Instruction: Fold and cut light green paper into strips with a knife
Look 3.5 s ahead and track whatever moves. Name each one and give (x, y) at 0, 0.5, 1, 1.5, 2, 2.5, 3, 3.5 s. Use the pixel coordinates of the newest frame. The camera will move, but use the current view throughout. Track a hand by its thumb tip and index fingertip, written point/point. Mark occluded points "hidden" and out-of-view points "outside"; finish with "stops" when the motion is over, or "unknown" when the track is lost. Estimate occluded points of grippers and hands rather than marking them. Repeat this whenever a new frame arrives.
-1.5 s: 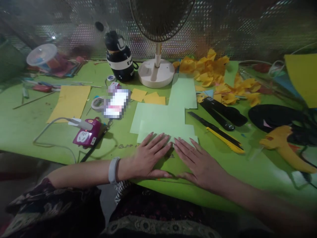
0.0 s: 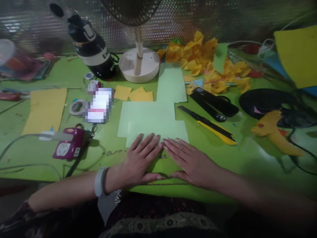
left hand: (161, 178)/(165, 143) (163, 178)/(164, 143) (162, 177)/(164, 143) (160, 174)/(165, 143) (139, 175)/(140, 143) (133, 171)/(132, 141) (149, 143)/(138, 146) (154, 145)/(139, 150)
right hand: (168, 175)/(164, 146) (169, 173)/(165, 146) (168, 173)/(162, 146) (166, 173)/(160, 145) (182, 170)/(174, 143) (187, 165)/(180, 138) (180, 161)/(176, 138) (146, 149)/(161, 146)

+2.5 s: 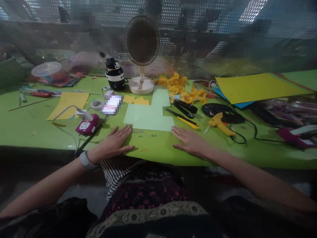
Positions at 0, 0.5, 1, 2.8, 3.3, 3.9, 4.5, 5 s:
yellow and black utility knife: (184, 120) (184, 120) (184, 120) (184, 120) (184, 120) (179, 115) (179, 118) (180, 121)
left hand: (133, 147)/(134, 129) (147, 126)/(139, 128) (149, 131)/(139, 134) (133, 132)/(121, 133) unknown
right hand: (172, 146)/(168, 129) (167, 139)/(165, 128) (144, 133)/(155, 131) (166, 132)/(176, 131) (168, 132)/(178, 132) (176, 119)/(178, 115) (181, 121)/(179, 119) (180, 123)/(178, 122)

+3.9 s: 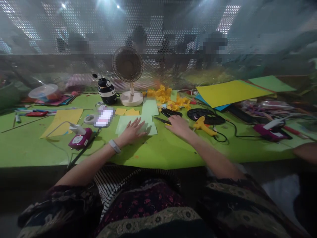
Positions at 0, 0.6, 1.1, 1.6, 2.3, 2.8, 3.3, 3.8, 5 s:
right hand: (164, 126)/(166, 123) (170, 128)/(169, 126) (169, 130)/(167, 129) (168, 128)/(166, 127) (166, 130)/(166, 127) (165, 130)/(161, 128) (169, 129)/(165, 127) (168, 129)/(164, 127) (166, 131)/(162, 129)

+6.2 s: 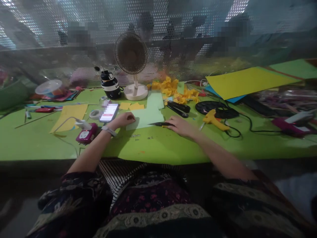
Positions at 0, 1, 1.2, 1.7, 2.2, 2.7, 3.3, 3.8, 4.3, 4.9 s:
yellow and black utility knife: (163, 124) (155, 125) (154, 125) (148, 126) (146, 127) (149, 126) (141, 129) (169, 120) (173, 115) hidden
light green paper strip: hidden hidden hidden hidden hidden hidden hidden hidden (146, 116) (136, 100)
left hand: (134, 120)/(133, 120) (135, 121)/(135, 120) (135, 121)/(135, 120) (135, 121)/(135, 120) (135, 121)/(135, 120) (135, 120)/(135, 120) (135, 121)/(134, 120) (135, 123)/(133, 117) (133, 119)/(131, 116) (121, 107)/(118, 106)
right hand: (166, 126)/(162, 124) (157, 128)/(153, 126) (156, 128)/(152, 126) (151, 128)/(148, 127) (147, 128)/(144, 128) (151, 128)/(148, 127) (144, 130)/(141, 130) (172, 124)/(168, 121) (171, 115)/(169, 113) (155, 119)/(156, 113)

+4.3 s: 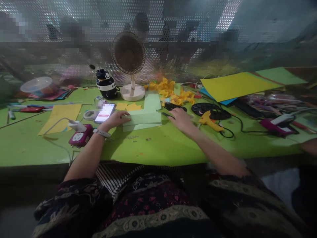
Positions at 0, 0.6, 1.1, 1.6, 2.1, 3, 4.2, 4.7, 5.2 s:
yellow and black utility knife: (170, 116) hidden hidden (180, 122) stops
light green paper sheet: (143, 125) (143, 124) (142, 124) (153, 98) (141, 120) (148, 130) stops
light green paper strip: (144, 117) (134, 100) (135, 104) (131, 117) stops
left hand: (130, 120)/(128, 117) (118, 107)/(115, 106) (119, 109)/(117, 107) (121, 119)/(119, 118) (127, 133)/(129, 110) (135, 130)/(138, 128) (153, 153)/(154, 128) stops
right hand: (169, 117)/(167, 114) (153, 120)/(153, 114) (152, 118)/(153, 114) (163, 99)/(162, 96) (158, 118)/(155, 120) (159, 129)/(160, 131) (156, 148)/(153, 135) stops

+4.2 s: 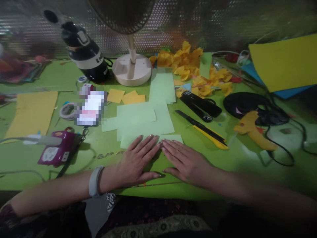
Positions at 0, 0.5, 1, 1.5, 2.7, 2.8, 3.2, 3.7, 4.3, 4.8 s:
left hand: (159, 176)/(163, 142) (159, 174)/(163, 142) (159, 174)/(164, 142) (160, 176)/(162, 141) (158, 175)/(164, 141) (158, 175)/(164, 142) (139, 172)/(145, 142) (123, 169)/(127, 139) (150, 145)/(143, 145) (153, 147)/(144, 145)
right hand: (164, 168)/(160, 148) (161, 170)/(159, 148) (163, 170)/(158, 148) (165, 166)/(159, 145) (163, 166)/(160, 147) (162, 168)/(160, 147) (177, 171)/(170, 144) (180, 164)/(174, 140) (151, 147)/(159, 149) (172, 144)/(184, 149)

